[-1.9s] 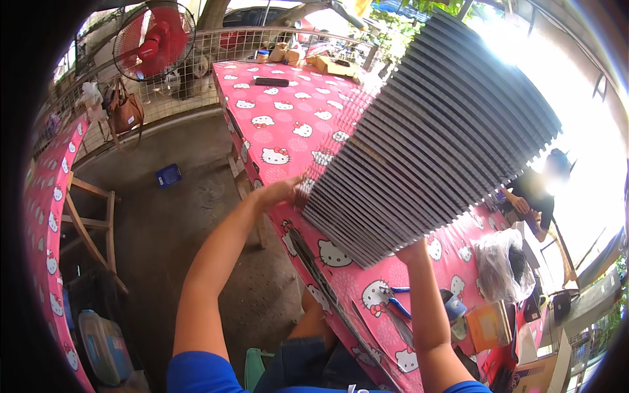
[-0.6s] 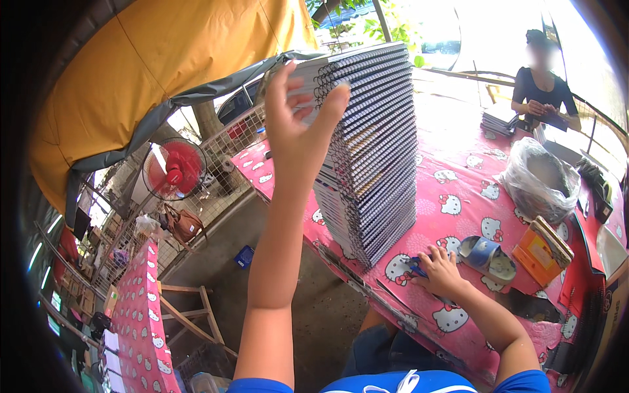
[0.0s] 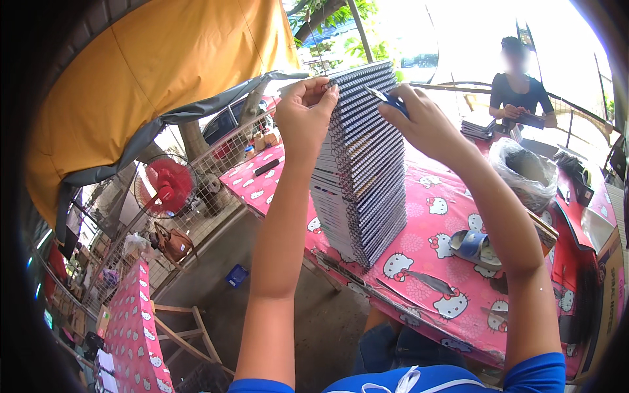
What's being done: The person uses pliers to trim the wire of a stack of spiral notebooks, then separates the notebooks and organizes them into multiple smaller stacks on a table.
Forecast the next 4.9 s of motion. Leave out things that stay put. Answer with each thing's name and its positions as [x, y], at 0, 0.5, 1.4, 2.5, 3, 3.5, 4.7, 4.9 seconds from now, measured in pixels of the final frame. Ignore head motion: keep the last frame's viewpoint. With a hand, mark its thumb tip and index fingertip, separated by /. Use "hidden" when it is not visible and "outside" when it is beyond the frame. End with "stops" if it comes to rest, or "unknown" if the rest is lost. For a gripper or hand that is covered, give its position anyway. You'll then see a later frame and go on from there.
blue-handled pliers: [390, 100] [366, 85] [374, 95] [371, 105] [372, 109] [372, 116] [382, 135] [375, 133]
left hand: [334, 90]/[325, 81] [333, 91]/[325, 81] [330, 90]/[321, 83] [333, 95]/[323, 98] [340, 100]/[325, 100] [340, 105]/[324, 104] [339, 124]/[323, 120] [346, 127]/[326, 121]
right hand: [381, 107]/[394, 100] [361, 96]/[372, 76] [357, 105]/[397, 108] [356, 116]/[400, 118] [355, 121]/[399, 121] [356, 127]/[399, 130] [365, 147]/[402, 145] [360, 147]/[398, 145]

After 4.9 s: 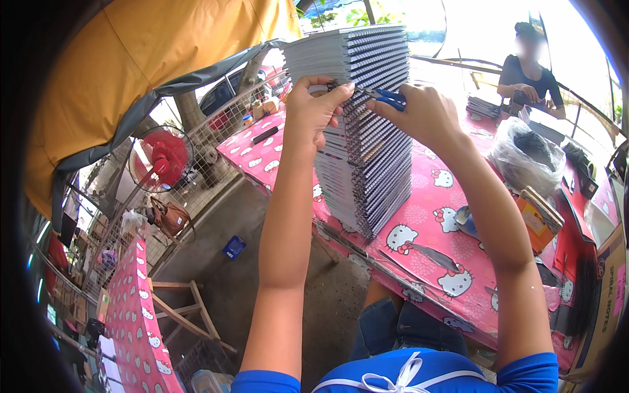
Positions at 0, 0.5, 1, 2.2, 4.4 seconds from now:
blue-handled pliers: [384, 96] [386, 103] [390, 113] [396, 128] [394, 148]
bunch of black wire offcuts: [332, 87] [327, 90] [325, 101] [335, 112] [339, 139]
left hand: [354, 87]/[331, 81] [344, 89]/[322, 84] [345, 98]/[327, 94] [351, 113]/[336, 108] [349, 143]/[338, 134]
right hand: [369, 109]/[408, 111] [371, 115]/[413, 121] [374, 121]/[412, 124] [380, 136]/[415, 136] [382, 160]/[414, 151]

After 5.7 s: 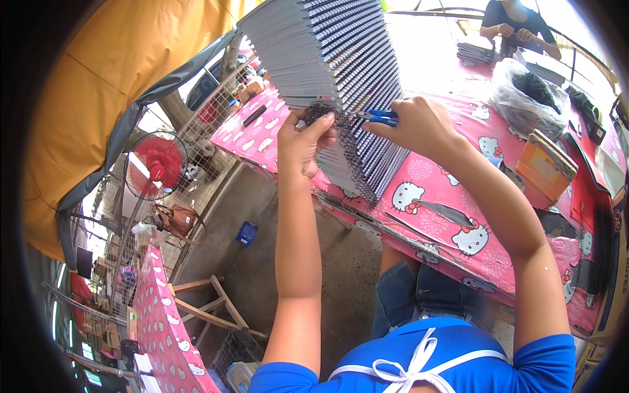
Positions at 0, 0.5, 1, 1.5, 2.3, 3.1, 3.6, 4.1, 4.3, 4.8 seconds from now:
blue-handled pliers: [378, 117] [388, 121] [385, 118] [384, 118] [379, 121] [381, 129] [379, 137] [382, 146] [392, 145] [389, 142]
bunch of black wire offcuts: [317, 114] [318, 121] [329, 119] [330, 118] [329, 119] [329, 134] [330, 141] [331, 145] [328, 148] [335, 148]
left hand: [333, 115]/[318, 111] [338, 119]/[324, 115] [348, 121]/[330, 116] [351, 122]/[329, 114] [344, 122]/[328, 114] [346, 132]/[330, 125] [349, 139]/[335, 133] [348, 145]/[333, 135] [348, 148]/[333, 140] [354, 149]/[335, 140]
right hand: [367, 129]/[404, 124] [375, 131]/[410, 125] [373, 132]/[406, 115] [370, 134]/[404, 113] [367, 137]/[407, 131] [369, 142]/[404, 133] [373, 151]/[406, 139] [370, 157]/[406, 153] [380, 157]/[412, 148] [380, 157]/[406, 134]

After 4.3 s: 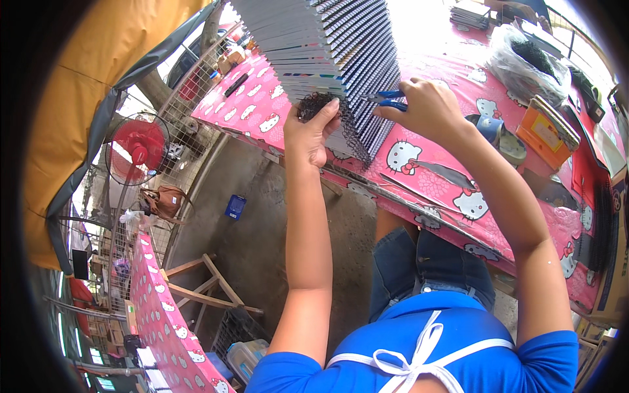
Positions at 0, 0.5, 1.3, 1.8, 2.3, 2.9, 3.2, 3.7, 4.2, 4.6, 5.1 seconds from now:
blue-handled pliers: [387, 99] [383, 97] [376, 102] [380, 107] [380, 110] [388, 111] [381, 112] [386, 114] [388, 122] [390, 129] [394, 136]
bunch of black wire offcuts: [316, 105] [323, 104] [319, 108] [315, 112] [320, 110] [325, 116] [326, 117] [329, 121] [326, 131] [325, 135] [328, 139]
left hand: [338, 103]/[321, 96] [345, 104]/[323, 96] [335, 104]/[322, 100] [325, 107]/[321, 105] [342, 113]/[326, 100] [347, 117]/[331, 107] [350, 116]/[333, 107] [352, 120]/[334, 111] [348, 125]/[334, 119] [345, 129]/[331, 122] [348, 133]/[335, 128]
right hand: [374, 112]/[408, 103] [374, 112]/[402, 89] [366, 116]/[397, 99] [373, 121]/[401, 98] [372, 124]/[406, 116] [377, 124]/[408, 111] [373, 124]/[404, 110] [377, 127]/[405, 109] [378, 133]/[405, 113] [381, 139]/[409, 126] [386, 147]/[412, 133]

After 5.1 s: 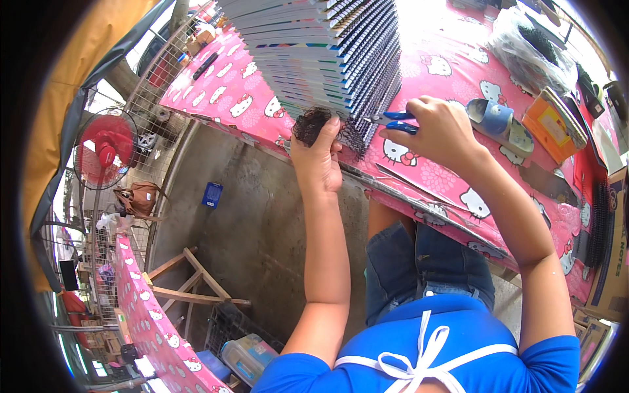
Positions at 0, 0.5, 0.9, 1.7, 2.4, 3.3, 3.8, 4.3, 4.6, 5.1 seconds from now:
blue-handled pliers: [395, 121] [388, 122] [386, 123] [394, 129] [399, 132] [389, 140] [390, 143] stops
bunch of black wire offcuts: [313, 125] [321, 124] [322, 130] [323, 141] [328, 144] [331, 147] [335, 150] [338, 153] [332, 155] [343, 151]
left hand: [339, 118]/[321, 110] [346, 121]/[326, 111] [347, 125]/[328, 116] [348, 135]/[326, 128] [344, 135]/[327, 131] [357, 141]/[337, 133] [359, 146]/[338, 138] [366, 149]/[339, 137] [360, 150]/[335, 141] [367, 152]/[339, 139]
right hand: [386, 135]/[415, 118] [376, 134]/[411, 127] [377, 132]/[408, 119] [386, 143]/[410, 120] [389, 142]/[413, 127] [384, 151]/[406, 139] [386, 154]/[408, 144] [389, 154]/[407, 138] [392, 158]/[412, 145] [392, 158]/[409, 140]

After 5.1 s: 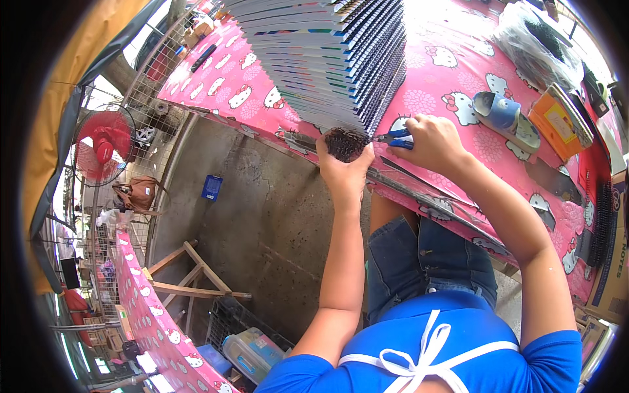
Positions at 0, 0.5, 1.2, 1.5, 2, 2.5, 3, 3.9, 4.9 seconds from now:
blue-handled pliers: [395, 139] [392, 139] [397, 138] [391, 141] [389, 138] [427, 147] [478, 142] [456, 160] hidden
bunch of black wire offcuts: [345, 143] [346, 146] [340, 150] [348, 149] [345, 148] [353, 154] [392, 161] [541, 14] hidden
left hand: [370, 145]/[341, 131] [368, 146]/[342, 133] [359, 146]/[336, 138] [367, 147]/[342, 139] [363, 147]/[341, 138] [370, 153]/[351, 141] [402, 164]/[390, 147] [546, 30]/[538, 9] [566, 84]/[566, 77]
right hand: [395, 150]/[413, 133] [393, 149]/[411, 135] [395, 151]/[413, 128] [390, 153]/[412, 142] [390, 152]/[410, 136] [430, 153]/[450, 163] [475, 121]/[462, 153] [453, 122]/[438, 154] [479, 132]/[457, 145]

